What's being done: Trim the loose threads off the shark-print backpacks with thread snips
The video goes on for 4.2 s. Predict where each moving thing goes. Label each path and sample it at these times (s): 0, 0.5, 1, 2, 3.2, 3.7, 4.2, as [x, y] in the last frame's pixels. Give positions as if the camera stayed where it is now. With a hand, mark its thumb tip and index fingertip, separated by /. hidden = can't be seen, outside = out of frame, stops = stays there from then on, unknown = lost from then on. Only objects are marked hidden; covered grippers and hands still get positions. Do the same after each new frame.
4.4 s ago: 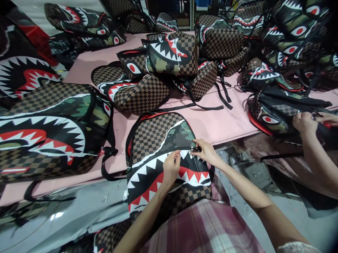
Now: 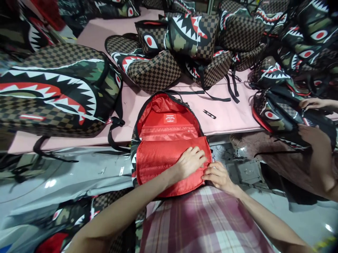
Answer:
shark-print checkered backpack: [170, 146] [174, 145] [169, 145] [170, 143] [177, 144] [170, 150] [171, 148]
left hand: [204, 164]/[205, 162] [146, 168]/[142, 173] [196, 187]/[199, 172] [178, 165]/[184, 155] [176, 152]/[178, 148] [162, 155]/[164, 154] [163, 139]/[162, 145]
right hand: [208, 177]/[201, 178] [211, 176]/[204, 179] [209, 174]/[203, 177] [189, 130]/[189, 128] [179, 131]/[181, 135] [175, 142]/[180, 141] [162, 133]/[165, 132]

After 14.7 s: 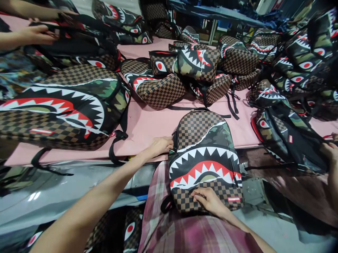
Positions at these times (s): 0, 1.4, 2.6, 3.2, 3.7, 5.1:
shark-print checkered backpack: [204, 162] [187, 180] [188, 191] [189, 191] [188, 194] [177, 193]
black thread snips: [200, 196] [221, 182] [190, 202] [194, 192] [195, 199] [190, 224]
left hand: [173, 145]/[172, 146] [169, 195]/[177, 190] [179, 209]/[177, 208] [181, 207]/[180, 205] [181, 204]/[182, 205] [183, 195]/[180, 177]
right hand: [194, 197]/[191, 202] [211, 181]/[205, 184] [198, 205]/[194, 198] [199, 193]/[194, 191] [203, 201]/[198, 198] [188, 227]/[197, 233]

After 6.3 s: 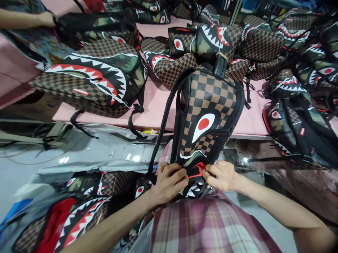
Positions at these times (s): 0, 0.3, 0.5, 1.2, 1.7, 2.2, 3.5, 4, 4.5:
shark-print checkered backpack: [205, 130] [209, 130] [208, 128] [190, 133] [177, 135] [175, 136] [168, 136] [168, 140] [188, 144]
black thread snips: [206, 190] [209, 198] [208, 193] hidden hidden hidden [225, 129] [208, 124] [215, 171]
left hand: [183, 175]/[188, 180] [177, 188]/[186, 186] [175, 188]/[184, 186] [169, 181]/[175, 181] [166, 172]/[164, 179] [165, 176]/[165, 179] [148, 156]/[145, 144] unknown
right hand: [207, 174]/[205, 177] [207, 181]/[202, 182] [206, 183]/[197, 180] [192, 183]/[199, 180] [182, 182]/[193, 179] [182, 174]/[189, 172] [215, 133]/[213, 130] [203, 120]/[197, 119] [218, 165]/[198, 161]

